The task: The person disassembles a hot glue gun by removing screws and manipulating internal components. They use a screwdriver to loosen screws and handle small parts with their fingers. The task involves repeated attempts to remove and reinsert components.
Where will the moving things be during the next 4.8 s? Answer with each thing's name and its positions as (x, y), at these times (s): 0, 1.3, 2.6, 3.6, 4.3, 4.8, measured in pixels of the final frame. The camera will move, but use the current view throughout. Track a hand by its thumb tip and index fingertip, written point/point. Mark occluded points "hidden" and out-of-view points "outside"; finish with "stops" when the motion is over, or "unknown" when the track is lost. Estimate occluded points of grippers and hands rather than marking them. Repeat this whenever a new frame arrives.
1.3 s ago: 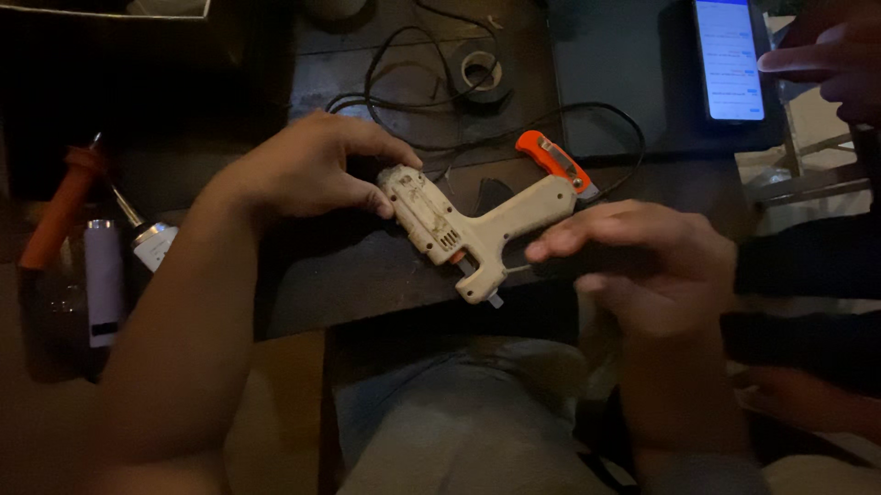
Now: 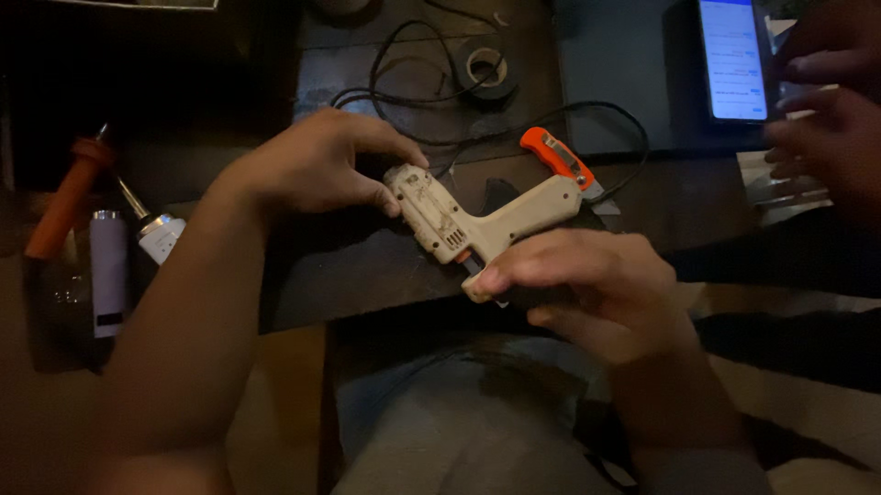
black-handled screwdriver: (540, 294) hidden (514, 27) (527, 3) stops
left hand: (396, 215)/(423, 164) (391, 216)/(423, 162) (441, 227)/(436, 173) (438, 236)/(442, 185) (446, 244)/(444, 187) (429, 242)/(451, 171)
right hand: (527, 320)/(523, 273) (523, 343)/(513, 298) (541, 73)/(557, 30) (626, 25)/outside (577, 189)/(587, 166) (601, 212)/(629, 193)

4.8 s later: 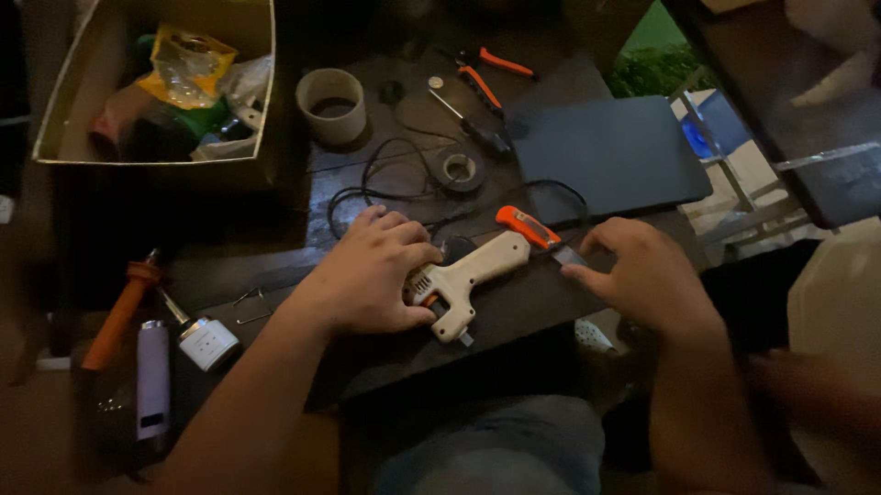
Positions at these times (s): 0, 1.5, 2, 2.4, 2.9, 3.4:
orange folding utility knife: (531, 230) (465, 239) (465, 246) (472, 265) (466, 250) (571, 118)
left hand: (429, 318)/(440, 257) (441, 250)/(450, 220) (445, 252)/(451, 224) (448, 266)/(462, 221) (464, 268)/(456, 205) (351, 177)/(346, 148)
right hand: (571, 273)/(590, 254) (621, 288)/(579, 256) (547, 255)/(535, 260) (527, 255)/(518, 259) (488, 246)/(473, 224) (565, 141)/(574, 109)

